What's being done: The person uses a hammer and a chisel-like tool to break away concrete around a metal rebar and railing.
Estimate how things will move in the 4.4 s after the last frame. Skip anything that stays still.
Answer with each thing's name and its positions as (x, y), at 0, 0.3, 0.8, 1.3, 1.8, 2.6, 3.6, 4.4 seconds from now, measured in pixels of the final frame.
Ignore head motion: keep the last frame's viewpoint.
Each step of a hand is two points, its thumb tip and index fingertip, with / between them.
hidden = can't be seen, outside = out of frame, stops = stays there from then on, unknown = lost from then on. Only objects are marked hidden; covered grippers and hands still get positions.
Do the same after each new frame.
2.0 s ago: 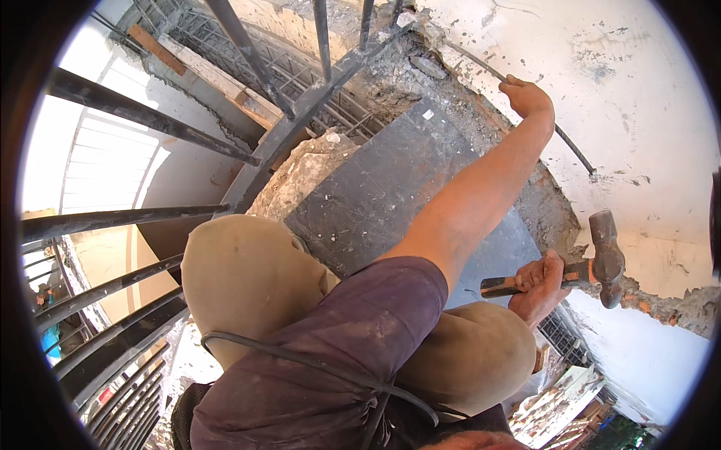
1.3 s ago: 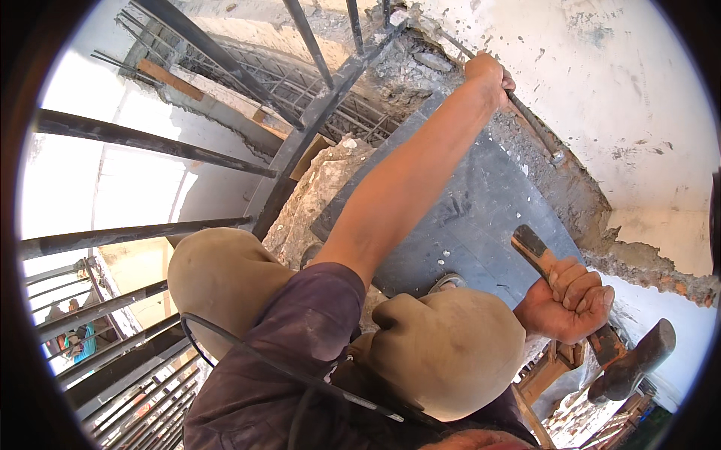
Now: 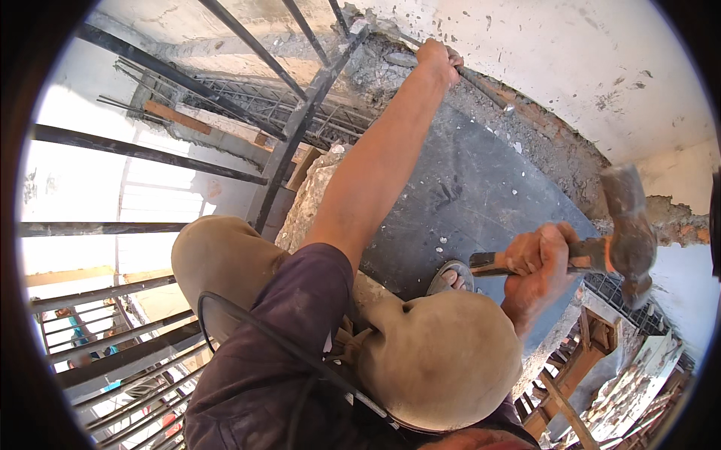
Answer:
hammer with black and orange handle: (603, 254) (636, 345) (615, 319) (622, 337) (630, 333) (517, 208) (527, 221) (482, 178)
long steel chisel: (457, 67) (457, 85) (449, 76) (451, 82) (449, 82) (438, 87) (431, 92) (438, 73)
left hand: (440, 49)/(439, 47) (442, 54)/(446, 54) (438, 53)/(437, 50) (441, 56)/(441, 57) (438, 60)/(440, 58) (434, 63)/(438, 61) (434, 60)/(428, 62) (427, 46)/(428, 47)
right hand: (552, 228)/(546, 257) (626, 295)/(605, 316) (579, 247)/(561, 276) (583, 267)/(568, 297) (587, 268)/(571, 289) (476, 210)/(482, 228) (476, 210)/(486, 234) (465, 185)/(466, 210)

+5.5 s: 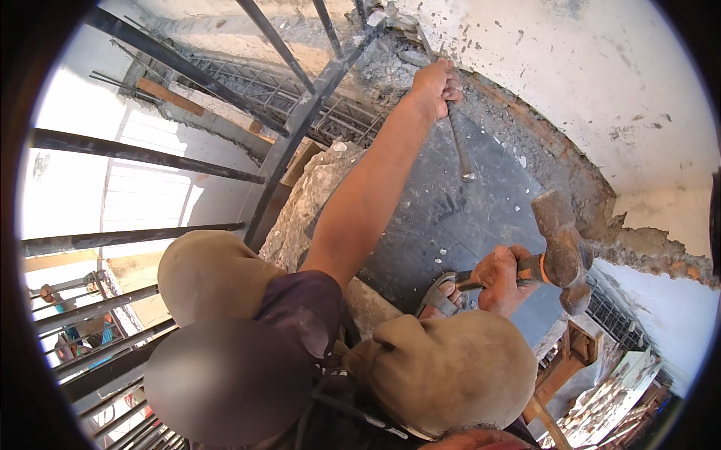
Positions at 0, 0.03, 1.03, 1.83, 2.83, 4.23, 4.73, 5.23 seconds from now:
hammer with black and orange handle: (544, 268) (549, 272) (560, 325) (504, 225) (414, 203) (446, 154) (425, 265) (422, 180)
long steel chisel: (449, 103) (451, 104) (454, 93) (430, 97) (423, 76) (413, 63) (415, 81) (398, 89)
left hand: (445, 62)/(454, 66) (446, 60)/(455, 64) (449, 62)/(449, 62) (417, 55)/(431, 59) (410, 32)/(420, 30) (405, 39)/(414, 36) (403, 41)/(418, 41) (399, 50)/(411, 49)
right hand: (500, 250)/(505, 272) (506, 250)/(509, 274) (520, 251)/(512, 274) (473, 218)/(475, 234) (461, 205)/(450, 181) (486, 192)/(489, 187) (461, 259)/(448, 239) (454, 188)/(460, 180)

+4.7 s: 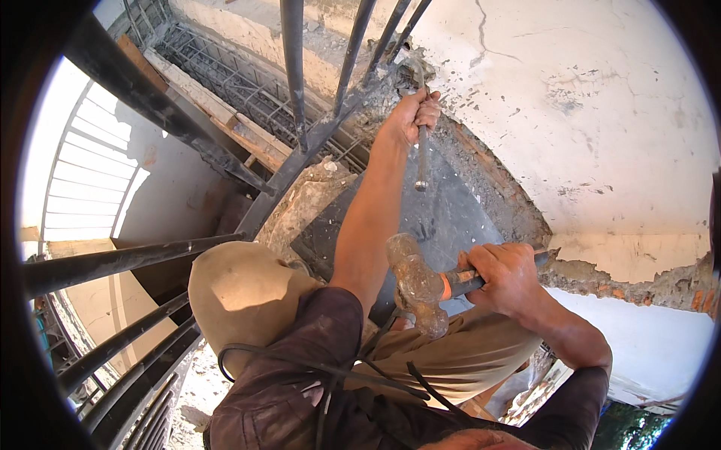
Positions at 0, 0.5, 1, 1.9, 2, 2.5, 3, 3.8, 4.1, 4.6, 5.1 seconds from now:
hammer with black and orange handle: (447, 285) (444, 222) (427, 284) (435, 289) (437, 328) (447, 200) (427, 211) (398, 215) (439, 179) (396, 195) (344, 260)
long steel chisel: (424, 127) (405, 129) (406, 126) (408, 122) (412, 121) (412, 112) (406, 107) (387, 102) (395, 101) (386, 93) (362, 85)
right hand: (470, 281)/(469, 267) (467, 230)/(476, 227) (464, 258)/(469, 254) (471, 259)/(473, 251) (474, 254)/(475, 248) (477, 215)/(477, 207) (462, 222)/(470, 220) (455, 222)/(466, 220) (470, 200)/(477, 196) (454, 213)/(469, 211) (429, 217)/(443, 209)

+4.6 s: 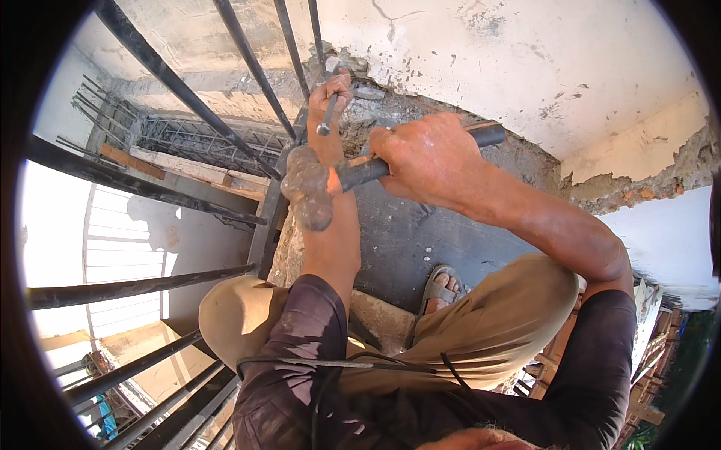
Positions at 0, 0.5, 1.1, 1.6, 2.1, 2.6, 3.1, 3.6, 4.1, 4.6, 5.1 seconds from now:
hammer with black and orange handle: (338, 179) (297, 244) (377, 195) (352, 180) (368, 194) (378, 209) (397, 219) (465, 244) (480, 236) (481, 234) (517, 245)
long steel chisel: (333, 100) (314, 104) (325, 96) (330, 85) (325, 45) (375, 137) (393, 138) (388, 141) (398, 139) (423, 141) (410, 137)
left hand: (337, 73)/(342, 68) (318, 80)/(319, 77) (334, 70)/(340, 64) (337, 66)/(346, 62) (331, 47)/(336, 45) (367, 102)/(377, 100) (385, 102)/(394, 101) (392, 114)/(393, 117) (399, 111)/(400, 115) (411, 105)/(412, 105) (401, 105)/(397, 104)
right hand: (401, 173)/(411, 165) (370, 185)/(378, 172) (425, 194)/(426, 182) (398, 187)/(399, 175) (410, 200)/(409, 187) (412, 210)/(415, 200) (427, 216)/(431, 207) (473, 241)/(477, 233) (456, 234)/(458, 239) (453, 228)/(453, 239) (476, 227)/(475, 241)

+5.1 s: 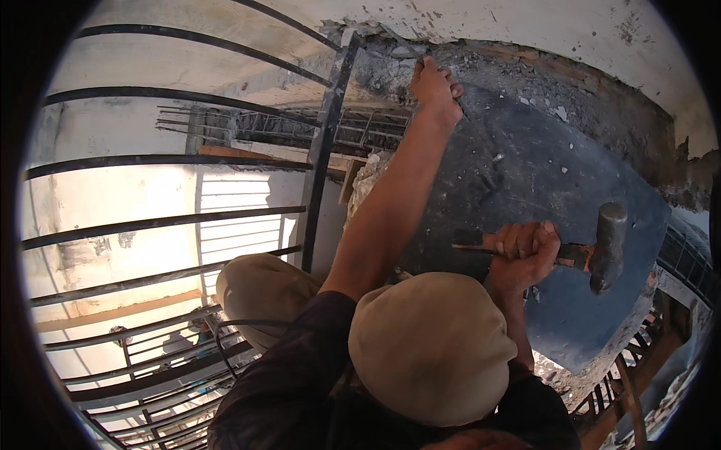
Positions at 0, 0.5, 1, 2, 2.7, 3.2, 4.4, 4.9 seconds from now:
hammer with black and orange handle: (582, 256) (587, 235) (493, 193) (70, 255) hidden (44, 162) (215, 141) (243, 211)
long steel chisel: (451, 96) (418, 92) (381, 108) hidden (141, 420) (226, 399) (343, 123) (336, 122)
left hand: (424, 60)/(425, 60) (407, 70)/(418, 69) (367, 67)/(385, 58) (208, 251)/(270, 218) (141, 416)/(148, 414) (225, 418)/(248, 408) (334, 121)/(341, 118) (329, 118)/(342, 116)
right hand: (523, 221)/(522, 241) (538, 217)/(536, 236) (472, 199)/(475, 180) (62, 318)/(71, 304) unknown

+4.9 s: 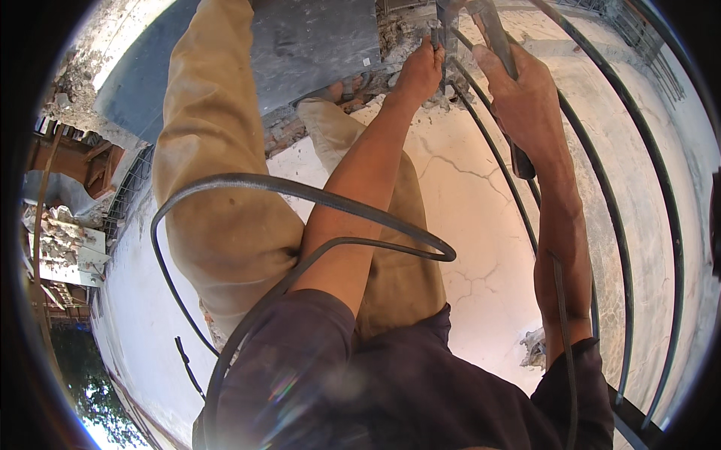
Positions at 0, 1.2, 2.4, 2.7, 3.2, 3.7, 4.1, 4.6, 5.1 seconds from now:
hammer with black and orange handle: (492, 34) (588, 22) (600, 28) (649, 63) (663, 58) (670, 65) (676, 146) (665, 163) (669, 170)
long steel chisel: (435, 42) (440, 46) (451, 53) (452, 53) (454, 50) (455, 52) (455, 54) stops
left hand: (440, 50)/(432, 45) (447, 55)/(436, 41) (457, 61)/(447, 48) (461, 61)/(448, 47) (464, 64)/(452, 48) (463, 63)/(455, 52) (460, 63)/(454, 57) (461, 65)/(451, 54) (459, 66)/(453, 60)
right hand: (486, 46)/(496, 77) (516, 29)/(525, 62) (570, 39)/(582, 98) (571, 56)/(580, 104) (580, 53)/(584, 90) (576, 49)/(584, 86) unknown

